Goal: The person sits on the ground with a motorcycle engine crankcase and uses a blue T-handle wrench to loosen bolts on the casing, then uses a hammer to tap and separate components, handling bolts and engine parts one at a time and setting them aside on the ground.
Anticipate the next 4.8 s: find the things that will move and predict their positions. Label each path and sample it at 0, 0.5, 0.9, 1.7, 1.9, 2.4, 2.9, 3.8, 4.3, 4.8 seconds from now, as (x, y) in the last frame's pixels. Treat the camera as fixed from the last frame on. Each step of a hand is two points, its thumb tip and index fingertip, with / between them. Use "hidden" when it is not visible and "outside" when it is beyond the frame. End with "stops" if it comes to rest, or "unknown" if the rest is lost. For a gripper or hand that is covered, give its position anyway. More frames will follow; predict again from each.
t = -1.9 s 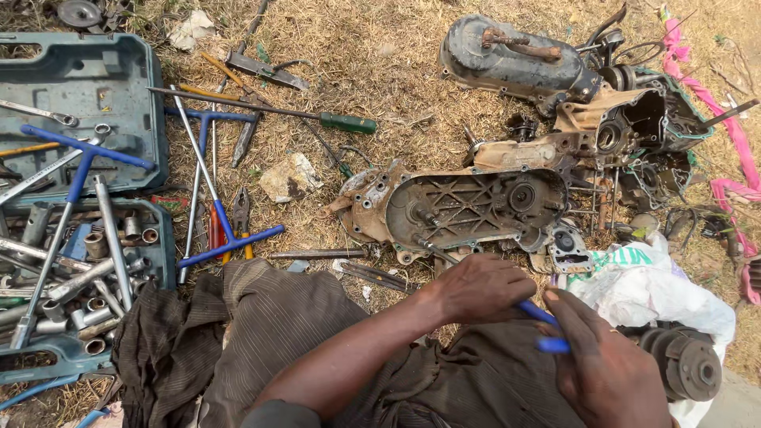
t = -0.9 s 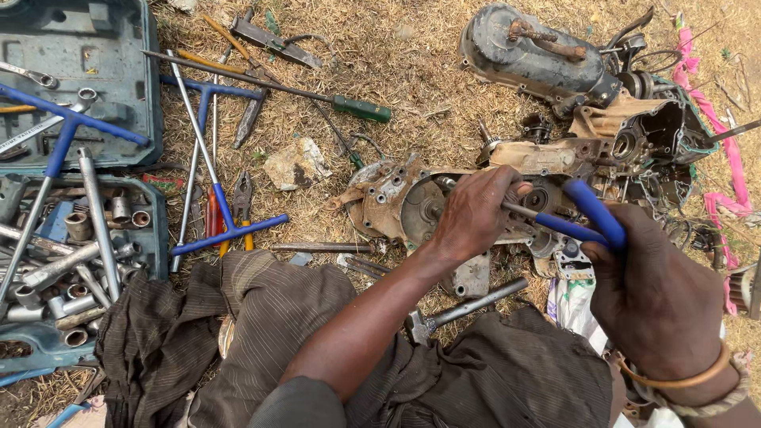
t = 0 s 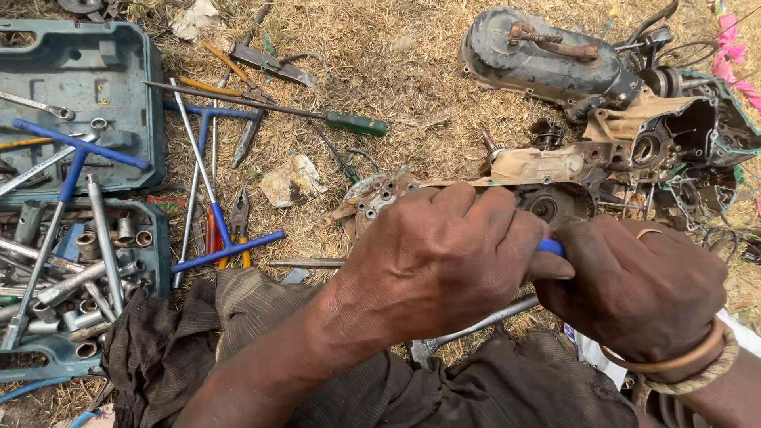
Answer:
blue T-handle socket wrench: (547, 247) (466, 219) (509, 212) (544, 280) (542, 284) (579, 360) (509, 298) (531, 284) (582, 346) (576, 330)
left hand: (560, 275)/(491, 248) (429, 238)/(427, 198) (469, 227)/(474, 212) (480, 252)/(495, 249) (490, 267)/(504, 253) (660, 351)/(547, 304) (558, 403)/(507, 341) (552, 286)/(542, 280) (574, 320)/(557, 306) (578, 328)/(573, 309)
right hand: (540, 243)/(575, 243) (473, 270)/(449, 201) (476, 261)/(476, 192) (580, 334)/(604, 269) (569, 323)/(617, 273) (555, 361)/(543, 363) (561, 346)/(545, 308) outside/(627, 355) outside/(619, 323) outside/(616, 334)

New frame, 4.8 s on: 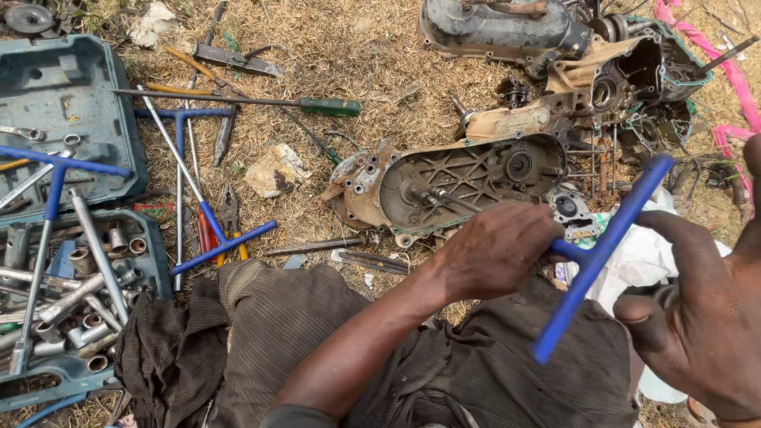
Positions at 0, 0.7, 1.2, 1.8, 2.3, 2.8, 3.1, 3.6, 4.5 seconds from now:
blue T-handle socket wrench: (561, 248) (534, 214) (510, 218) (495, 220) (505, 215) (531, 234) (644, 293) (608, 307) (588, 316)
left hand: (564, 254)/(558, 237) (496, 213)/(512, 198) (472, 217)/(471, 199) (463, 210)/(457, 195) (439, 216)/(450, 185) (429, 212)/(433, 183) (415, 199)/(418, 189) (398, 190)/(388, 189) (503, 305)/(524, 272)
right hand: (584, 312)/(595, 239) (663, 250)/(610, 213) (494, 249)/(518, 212) (473, 249)/(508, 205) (518, 216)/(546, 189) (496, 227)/(517, 192) (623, 285)/(632, 280) (592, 296)/(598, 291) (585, 321)/(564, 298)

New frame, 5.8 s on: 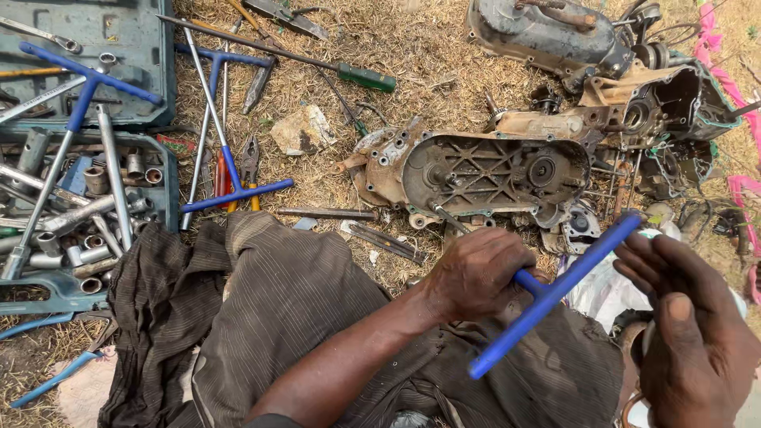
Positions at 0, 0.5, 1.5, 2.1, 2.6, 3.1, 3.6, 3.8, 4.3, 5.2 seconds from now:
blue T-handle socket wrench: (526, 281) (569, 293) (573, 301) (516, 256) (515, 238) (518, 240) (501, 224) (475, 217) (372, 153) (388, 164)
left hand: (538, 288)/(527, 271) (567, 286)/(563, 270) (566, 296)/(569, 274) (493, 244)/(501, 231) (467, 234)/(495, 212) (469, 232)/(470, 207) (475, 227)/(479, 209) (477, 223)/(490, 206) (422, 164)/(431, 160) (421, 158)/(431, 156)
right hand: (648, 307)/(673, 246) (573, 398)/(573, 328) (580, 362)/(599, 293) (507, 272)/(534, 254) (509, 246)/(533, 221) (508, 241)/(543, 214) (507, 250)/(535, 218) (493, 221)/(498, 206) (423, 205)/(435, 202) (437, 263)/(435, 251)

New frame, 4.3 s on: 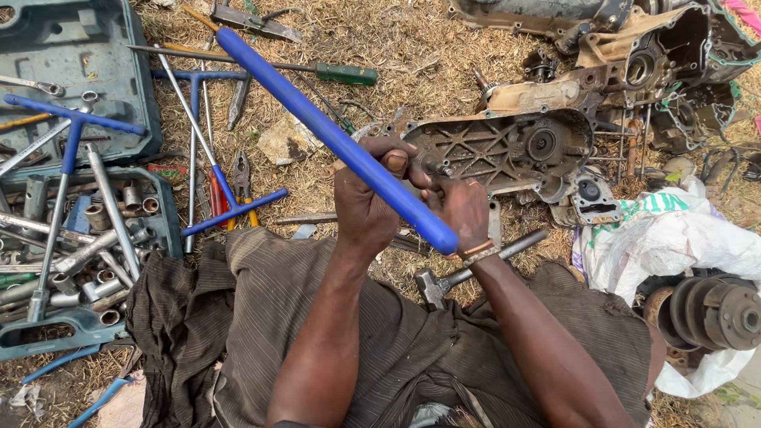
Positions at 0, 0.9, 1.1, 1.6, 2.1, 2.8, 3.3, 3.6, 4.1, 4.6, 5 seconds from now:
blue T-handle socket wrench: (351, 155) (370, 164) (380, 152) (368, 151) (541, 274) (549, 192) (529, 160) (533, 156) (537, 165) (539, 172) (539, 160)
left hand: (403, 159)/(413, 153) (401, 153)/(413, 148) (410, 156)/(417, 151) (403, 158)/(412, 151) (529, 255)/(537, 231) (495, 176)/(519, 153) (488, 159)/(507, 125) (503, 149)/(511, 129) (496, 157)/(502, 133) (490, 168)/(499, 141) (494, 162)/(503, 134)
right hand: (422, 195)/(435, 190) (445, 250)/(442, 238) (429, 257)/(427, 247) (588, 248)/(591, 235) (597, 305)/(606, 273) (595, 211)/(606, 181) (596, 190)/(582, 137) (578, 150)/(620, 91) (513, 176)/(551, 135) (512, 168)/(551, 134) (525, 172)/(552, 138)

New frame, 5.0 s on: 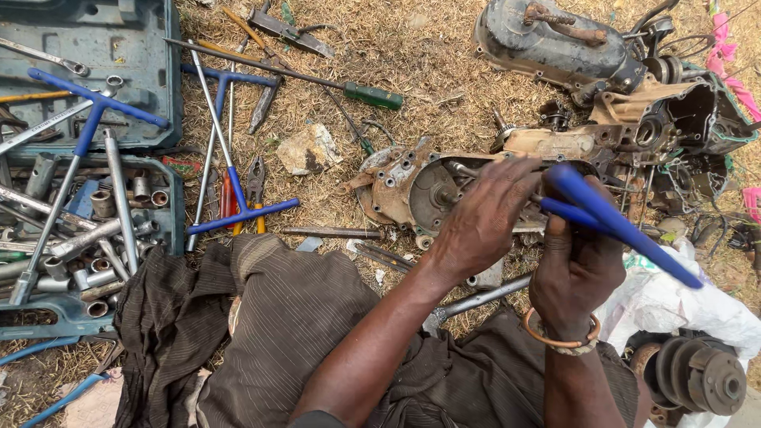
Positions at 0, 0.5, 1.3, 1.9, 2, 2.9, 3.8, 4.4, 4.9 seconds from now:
blue T-handle socket wrench: (559, 210) (558, 214) (564, 222) (567, 219) (564, 227) (322, 163) (326, 148) (355, 146) (315, 129)
left hand: (512, 205)/(526, 180) (519, 198)/(529, 177) (514, 209)/(528, 182) (519, 212)/(546, 182) (517, 212)/(548, 183) (378, 153)/(390, 142) (364, 149)/(374, 140) (366, 152)/(370, 150) (310, 117)/(304, 133)
right hand: (546, 221)/(575, 192) (534, 231)/(574, 200) (554, 223)/(590, 198) (570, 230)/(611, 202) (577, 244)/(612, 211) (451, 172)/(461, 170) (726, 346)/(728, 349) (491, 301)/(490, 294) (452, 311)/(451, 304)

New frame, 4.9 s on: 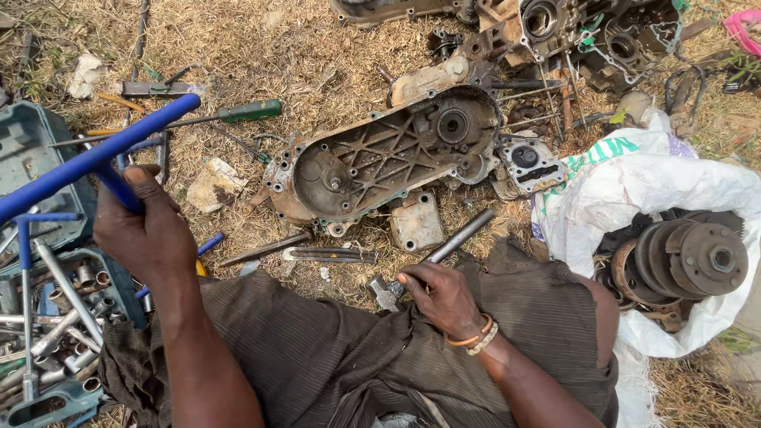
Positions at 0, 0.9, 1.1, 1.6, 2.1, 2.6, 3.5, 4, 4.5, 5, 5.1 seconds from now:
blue T-handle socket wrench: (113, 181) (72, 314) (89, 351) stops
long ribbed engine crankcase half: (386, 152) (386, 152) (386, 152) (387, 152) (388, 153) (392, 155) (394, 156) (394, 153) (396, 155) (387, 134) (380, 115)
left hand: (138, 166)/(157, 179) (51, 313)/(19, 320) (140, 218)/(122, 211) (273, 159)/(266, 163) (297, 157)/(288, 156) (312, 156)/(297, 146) (299, 146)/(286, 140) (282, 139)/(280, 135) (350, 196)/(354, 177) (327, 153)/(322, 143) (301, 122)/(298, 114)
right hand: (402, 280)/(402, 273) (400, 280)/(402, 273) (397, 283)/(398, 277) (404, 293)/(398, 286) (399, 302)/(397, 289) (394, 297)/(399, 292) (394, 294)/(397, 289) (403, 286)/(402, 279) (403, 284)/(403, 276) stops

